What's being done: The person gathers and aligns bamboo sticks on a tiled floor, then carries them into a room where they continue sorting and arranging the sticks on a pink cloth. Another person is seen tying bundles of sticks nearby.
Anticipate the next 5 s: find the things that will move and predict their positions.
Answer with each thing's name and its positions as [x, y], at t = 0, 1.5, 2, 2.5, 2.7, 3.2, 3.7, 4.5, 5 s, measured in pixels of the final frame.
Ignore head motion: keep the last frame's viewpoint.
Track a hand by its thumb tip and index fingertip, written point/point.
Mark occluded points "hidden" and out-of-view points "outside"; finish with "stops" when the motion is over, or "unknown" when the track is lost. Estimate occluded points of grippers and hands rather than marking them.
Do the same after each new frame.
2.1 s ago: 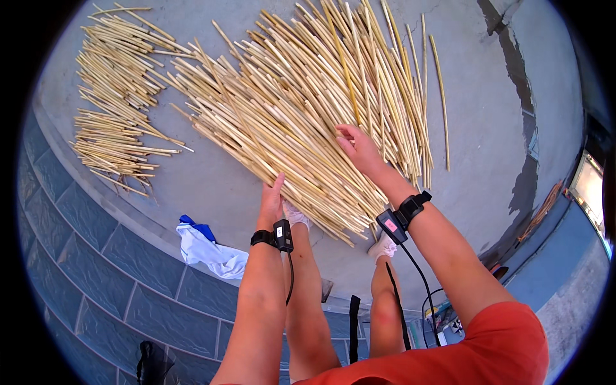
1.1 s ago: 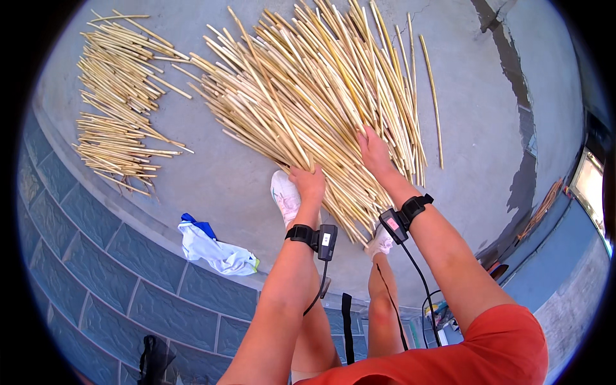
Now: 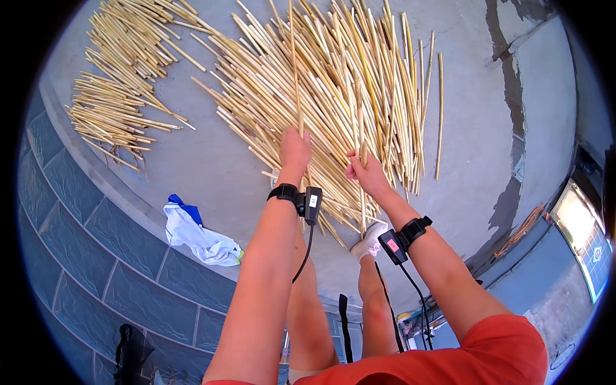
small handful of bamboo sticks: [362, 149] [430, 246] [373, 297] [338, 294] [292, 275] [329, 280] [340, 292] [381, 242] [446, 223]
left hand: [305, 130]/[296, 131] [371, 246]/[385, 227] [361, 289]/[393, 272] [322, 292]/[347, 294] [243, 268]/[266, 270] [267, 261]/[276, 260] [291, 286]/[300, 285] [391, 265]/[386, 249] [301, 280]/[303, 274]
right hand: [353, 157]/[349, 157] [418, 267]/[412, 260] [371, 303]/[364, 305] [349, 322]/[343, 301] [364, 307]/[368, 288] [432, 278]/[414, 282] [447, 279]/[426, 282] [397, 268]/[401, 258] [439, 245]/[444, 241]

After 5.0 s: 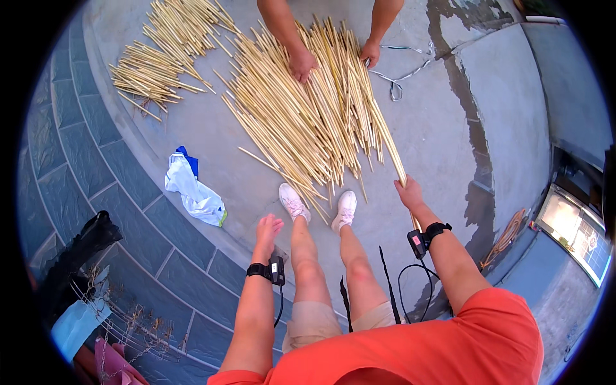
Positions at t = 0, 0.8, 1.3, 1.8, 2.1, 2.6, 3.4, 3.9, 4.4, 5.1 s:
large bundle of long bamboo sticks: [277, 116] [277, 116] [277, 116] [277, 116] [277, 116] [277, 116] [277, 116] [301, 129] [330, 111] [331, 114]
small handful of bamboo sticks: [397, 162] [428, 171] [467, 130] [481, 105] [455, 102] [419, 98] [368, 97] [334, 108] [336, 94] [328, 108]
left hand: [272, 215]/[275, 215] [274, 223]/[277, 223] [325, 201]/[323, 201] [434, 162]/[428, 159] [366, 191]/[362, 193] [330, 159]/[320, 159] [260, 171]/[246, 186] [273, 125]/[258, 138] [319, 106]/[313, 107] [314, 107]/[311, 107]
right hand: [395, 181]/[400, 182] [419, 188]/[424, 189] [450, 143]/[453, 146] [462, 113]/[464, 116] [445, 110]/[448, 113] [429, 109]/[432, 108] [379, 99]/[380, 99] [329, 97]/[330, 97] [337, 84]/[337, 81] [323, 106]/[328, 96]

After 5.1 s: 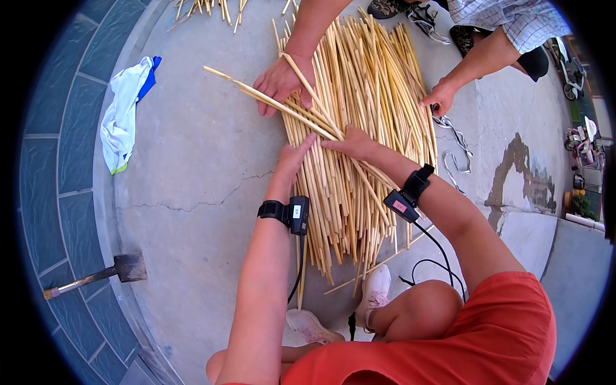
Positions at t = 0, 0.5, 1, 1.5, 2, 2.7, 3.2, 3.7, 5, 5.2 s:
large bundle of long bamboo sticks: [325, 159] [312, 155] [314, 161] [324, 148] [324, 148] [324, 148] [324, 148] [324, 148] [312, 155] [313, 153]
small handful of bamboo sticks: [327, 133] [335, 145] [345, 169] [345, 169] [345, 169] [345, 169] hidden hidden hidden hidden
left hand: [313, 136]/[310, 137] [295, 141]/[283, 136] [284, 157]/[257, 154] [298, 152]/[267, 146] [274, 158]/[271, 160] [264, 156]/[274, 156] [370, 134]/[326, 100] [292, 143]/[258, 132] [283, 154]/[264, 155] [293, 157]/[263, 155]
right hand: [325, 143]/[342, 142] [340, 163]/[354, 140] [389, 184]/[402, 164] [417, 160]/[416, 161] [438, 204]/[438, 210] [438, 176]/[447, 172] [451, 77]/[446, 92] [437, 118]/[450, 116] [324, 175]/[336, 135] [313, 163]/[330, 128]

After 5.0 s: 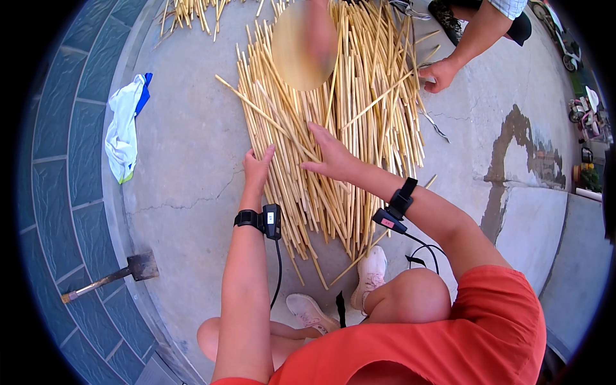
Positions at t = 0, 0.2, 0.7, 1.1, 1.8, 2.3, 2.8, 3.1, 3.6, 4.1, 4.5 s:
large bundle of long bamboo sticks: [291, 144] [292, 142] [290, 140] [291, 134] [294, 133] [282, 145] [282, 158] [282, 155] [282, 156] [280, 153] [202, 136]
left hand: [271, 147]/[256, 150] [280, 148]/[254, 150] [273, 143]/[253, 147] [274, 131]/[250, 136] [279, 122]/[264, 129] [271, 138]/[274, 142] [274, 149]/[280, 151] [275, 144]/[281, 147] [276, 149]/[281, 149] [273, 150]/[279, 147] [191, 121]/[216, 109]
right hand: [305, 162]/[313, 123] [296, 152]/[309, 117] [313, 111]/[319, 104] [308, 105]/[334, 95] [291, 112]/[310, 111] [279, 132]/[279, 135] [281, 145]/[277, 150] [283, 142]/[279, 149] [281, 149]/[277, 150] [278, 151]/[277, 142] [200, 132]/[224, 92]

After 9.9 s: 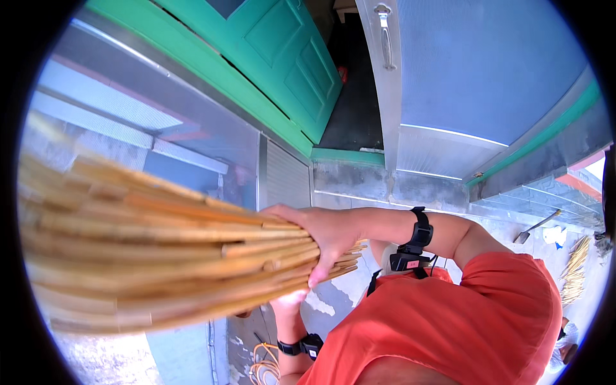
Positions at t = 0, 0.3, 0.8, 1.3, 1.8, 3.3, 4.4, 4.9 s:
large bundle of long bamboo sticks: [245, 260] [279, 120] [305, 52] [317, 49] [311, 48] [287, 1] [240, 32] [238, 40]
left hand: [307, 273]/[279, 250] [294, 159]/[289, 139] [288, 61]/[308, 61] [299, 55]/[317, 64] [295, 55]/[315, 64] outside [190, 7]/outside [190, 11]/[179, 3]
right hand: [316, 281]/[261, 217] [299, 159]/[297, 108] [291, 60]/[324, 45] [302, 45]/[337, 40] [291, 48]/[325, 43] [252, 9]/outside [186, 31]/[177, 23] [181, 37]/[175, 29]

